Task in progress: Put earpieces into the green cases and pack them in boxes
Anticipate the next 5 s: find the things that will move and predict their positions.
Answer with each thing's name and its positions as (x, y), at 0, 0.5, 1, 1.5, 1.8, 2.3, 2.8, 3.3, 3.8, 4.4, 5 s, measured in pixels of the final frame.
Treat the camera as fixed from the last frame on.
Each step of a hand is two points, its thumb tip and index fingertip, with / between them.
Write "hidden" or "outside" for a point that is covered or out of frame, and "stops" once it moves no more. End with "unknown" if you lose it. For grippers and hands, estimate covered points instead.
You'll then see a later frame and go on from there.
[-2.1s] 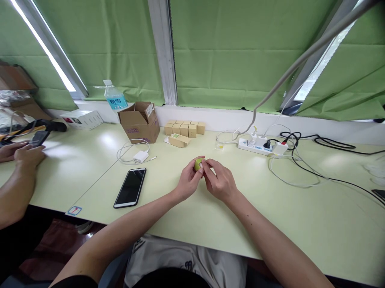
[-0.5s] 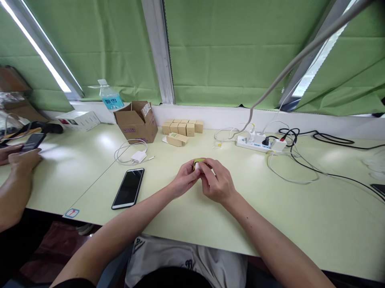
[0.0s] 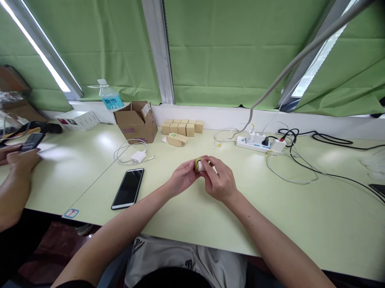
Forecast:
green earpiece case: (198, 165) (196, 159) (190, 162) (188, 155) (194, 160) (200, 165) (203, 165) (209, 162) (210, 165) hidden hidden
clear case cover with yellow loop: (218, 143) (218, 143) (217, 143) (205, 166) (200, 167) (203, 170) (203, 170) (208, 167) (209, 169) hidden hidden
small kraft cardboard box: (176, 140) (176, 140) (176, 140) (176, 140) (176, 140) (176, 140) (176, 140) (176, 140) (180, 141) (201, 148) (203, 156)
left hand: (195, 162)/(206, 161) (192, 158)/(198, 153) (188, 156)/(195, 153) (184, 151)/(189, 145) (192, 159)/(197, 151) (195, 166)/(206, 157) (198, 168)/(205, 161) (180, 147)/(176, 135) (177, 147)/(177, 133) (201, 156)/(194, 141) (197, 165)/(205, 152)
right hand: (206, 170)/(199, 159) (200, 171)/(207, 152) (218, 146)/(220, 138) (203, 167)/(204, 157) (200, 169)/(202, 159) (202, 168)/(204, 160) (202, 168)/(206, 159) (207, 164)/(209, 158) (207, 169)/(211, 163) (207, 171)/(201, 156) (211, 169)/(210, 152)

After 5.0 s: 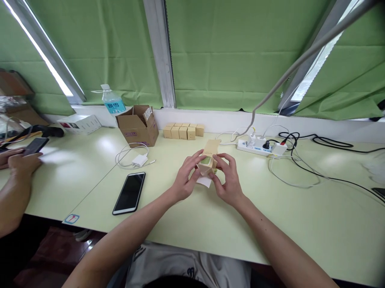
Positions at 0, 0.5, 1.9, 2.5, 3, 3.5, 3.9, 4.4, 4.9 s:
green earpiece case: hidden hidden hidden hidden hidden hidden (211, 170) (212, 169) (217, 161)
small kraft cardboard box: (208, 162) (210, 162) (207, 165) (206, 165) (207, 164) (199, 160) (196, 166) (196, 175) (198, 180)
left hand: (200, 169)/(207, 156) (203, 171)/(206, 157) (207, 174)/(204, 158) (206, 172)/(203, 159) (206, 172)/(204, 161) (198, 164)/(197, 148) (196, 173)/(196, 157) (192, 179)/(199, 163) (197, 173)/(201, 159)
right hand: (213, 173)/(212, 156) (213, 172)/(210, 161) (212, 174)/(210, 161) (208, 176)/(208, 163) (210, 174)/(209, 164) (208, 179)/(197, 174) (209, 177)/(208, 165) (213, 175)/(214, 161) (214, 167)/(218, 159)

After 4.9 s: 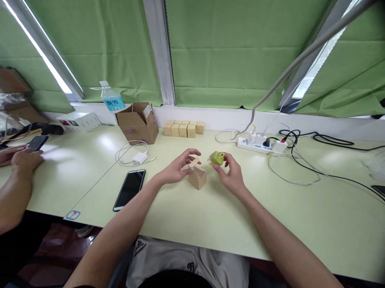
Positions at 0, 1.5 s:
green earpiece case: (217, 158) (204, 171)
right hand: (214, 164)/(218, 156) (207, 178)/(203, 167)

